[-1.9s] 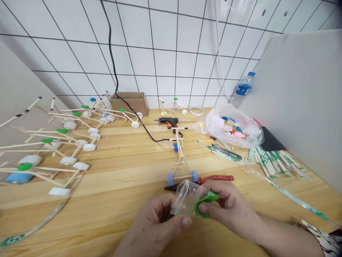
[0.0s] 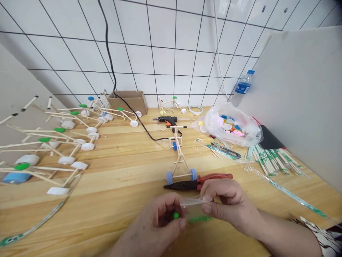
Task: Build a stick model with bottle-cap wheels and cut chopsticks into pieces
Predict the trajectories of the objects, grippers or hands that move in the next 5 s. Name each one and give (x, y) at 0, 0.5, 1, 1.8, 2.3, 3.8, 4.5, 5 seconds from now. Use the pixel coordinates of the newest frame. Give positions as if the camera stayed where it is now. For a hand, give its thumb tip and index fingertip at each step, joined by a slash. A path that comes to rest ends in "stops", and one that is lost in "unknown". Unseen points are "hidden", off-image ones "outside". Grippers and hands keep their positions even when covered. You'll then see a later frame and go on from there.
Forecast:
small clear zip bag of green clay: (196, 210) (193, 214) (201, 196) (200, 198) (193, 209) (191, 221) (198, 227) (193, 201)
small lump of green clay: (176, 216) (177, 209) (178, 202) (171, 205) (167, 207) hidden hidden (155, 199)
left hand: (192, 221)/(187, 221) (188, 212)/(186, 224) (182, 194)/(187, 202) (183, 197)/(185, 208) (190, 219)/(183, 206) (191, 222)/(190, 233) (186, 220)/(192, 227) (176, 199)/(174, 205)
right hand: (202, 207)/(208, 212) (198, 213)/(203, 217) (205, 190)/(206, 194) (206, 191)/(206, 194) (196, 204)/(198, 206) (203, 220)/(201, 224) (203, 215)/(197, 222) (201, 215)/(195, 208)

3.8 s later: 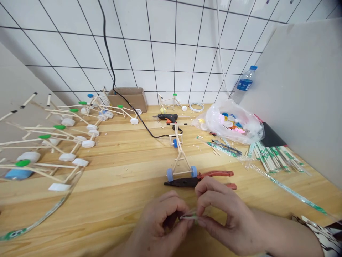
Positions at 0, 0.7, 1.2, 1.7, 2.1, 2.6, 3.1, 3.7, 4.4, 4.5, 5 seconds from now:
small clear zip bag of green clay: (191, 217) (199, 223) (193, 197) (192, 198) (194, 202) (194, 203) (194, 200) (191, 206) (192, 205) (192, 205) (193, 209)
small lump of green clay: hidden hidden (155, 196) (158, 200) (161, 206) (161, 206) (162, 207) (167, 209) stops
left hand: (191, 218)/(190, 229) (186, 216)/(192, 223) (176, 195)/(175, 202) (181, 200)/(180, 203) (186, 210)/(189, 209) (186, 208)/(186, 209) (184, 207)/(192, 203) (190, 217)/(185, 217) (187, 215)/(184, 213) (186, 216)/(186, 212) (189, 220)/(182, 213)
right hand: (203, 216)/(201, 220) (204, 211)/(197, 218) (202, 211)/(196, 204) (196, 206)/(196, 205) (199, 206)/(201, 212) (196, 207)/(195, 211) (197, 204)/(197, 208) (192, 210)/(198, 216) (194, 208)/(201, 216) (194, 209)/(201, 217) (194, 215)/(201, 220)

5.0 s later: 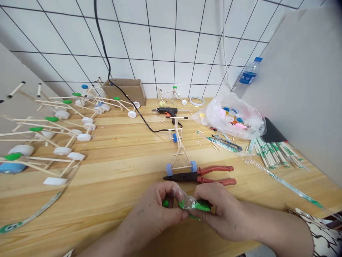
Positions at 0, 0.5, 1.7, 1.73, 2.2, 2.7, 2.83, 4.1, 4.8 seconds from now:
small clear zip bag of green clay: (192, 203) (193, 203) (194, 202) (195, 201) (199, 185) (194, 188) (192, 190) (193, 205) (190, 199)
small lump of green clay: (166, 203) (164, 197) (170, 183) (169, 181) (168, 191) (162, 188) (160, 186) (167, 197) (163, 195)
left hand: (188, 215)/(182, 207) (188, 213)/(179, 200) (180, 189)/(173, 186) (179, 186)/(172, 185) (176, 180)/(176, 177) (183, 185)/(179, 183) (181, 183)/(175, 188) (191, 203)/(185, 206) (186, 201)/(180, 207)
right hand: (193, 209)/(200, 214) (193, 210)/(203, 211) (197, 211)/(207, 209) (197, 210)/(207, 209) (203, 192)/(205, 195) (197, 198)/(197, 197) (198, 208)/(194, 200) (196, 196)/(200, 202) (199, 192)/(203, 198)

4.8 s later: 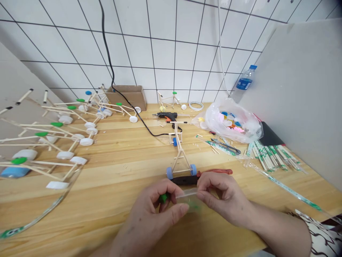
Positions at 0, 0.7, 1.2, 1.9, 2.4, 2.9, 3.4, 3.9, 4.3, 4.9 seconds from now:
small clear zip bag of green clay: (190, 200) (191, 190) (232, 119) (227, 112) (230, 114) stops
small lump of green clay: (164, 198) (164, 193) (179, 196) (184, 206) (171, 193) (173, 184) (173, 189) (175, 194) (174, 191) (173, 189)
left hand: (186, 203)/(181, 209) (186, 195)/(184, 191) (187, 202)/(187, 191) (185, 196)/(178, 209) (169, 180)/(170, 203) (164, 176)/(175, 189) (177, 193)/(181, 188) (182, 196)/(177, 192) (178, 195)/(178, 196) (176, 193)/(179, 183)
right hand: (199, 194)/(202, 201) (201, 189)/(204, 196) (239, 118)/(238, 119) (228, 116)/(227, 116) (169, 201)/(165, 195) (173, 184)/(174, 186) (175, 185)/(176, 189) (173, 189)/(178, 198) (175, 182)/(178, 199) (174, 181)/(177, 199)

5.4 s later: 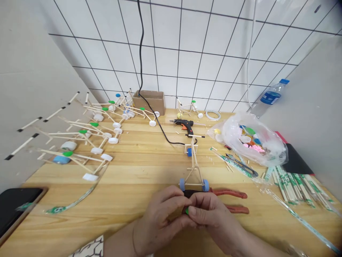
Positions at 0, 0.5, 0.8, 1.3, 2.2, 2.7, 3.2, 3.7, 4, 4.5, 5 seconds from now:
left hand: (195, 219)/(195, 207) (193, 213)/(195, 214) (193, 218)/(195, 209) (194, 213)/(197, 212) (191, 211)/(191, 209) (191, 212)/(192, 210) (194, 216)/(195, 211) (193, 215)/(194, 210) (190, 210)/(193, 207) (192, 214)/(195, 209) (190, 213)/(194, 208)
right hand: (188, 211)/(189, 216) (191, 200)/(194, 218) (189, 200)/(193, 214) (191, 199)/(195, 217) (190, 202)/(189, 213) (192, 196)/(191, 211) (189, 208)/(191, 212) (187, 208)/(190, 210) (188, 207)/(189, 208) (188, 210)/(190, 211) (187, 210)/(190, 211)

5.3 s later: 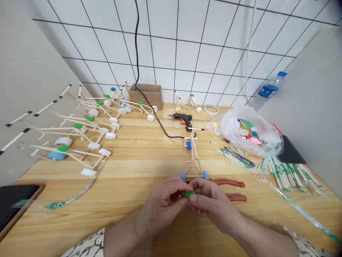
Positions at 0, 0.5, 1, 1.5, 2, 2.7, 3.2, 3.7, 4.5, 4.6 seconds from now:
left hand: (189, 197)/(193, 194) (191, 198)/(193, 194) (193, 198)/(193, 197) (191, 197)/(191, 192) (193, 200)/(194, 200) (190, 195)/(189, 192) (190, 204)/(190, 197) (190, 204)/(189, 198) (193, 206)/(194, 201) (193, 205)/(194, 199)
right hand: (189, 198)/(189, 194) (191, 191)/(193, 198) (190, 193)/(192, 200) (194, 183)/(191, 196) (188, 197)/(191, 199) (195, 185)/(194, 196) (196, 195)/(196, 201) (192, 210)/(193, 203) (191, 199)/(191, 204) (190, 199)/(190, 203)

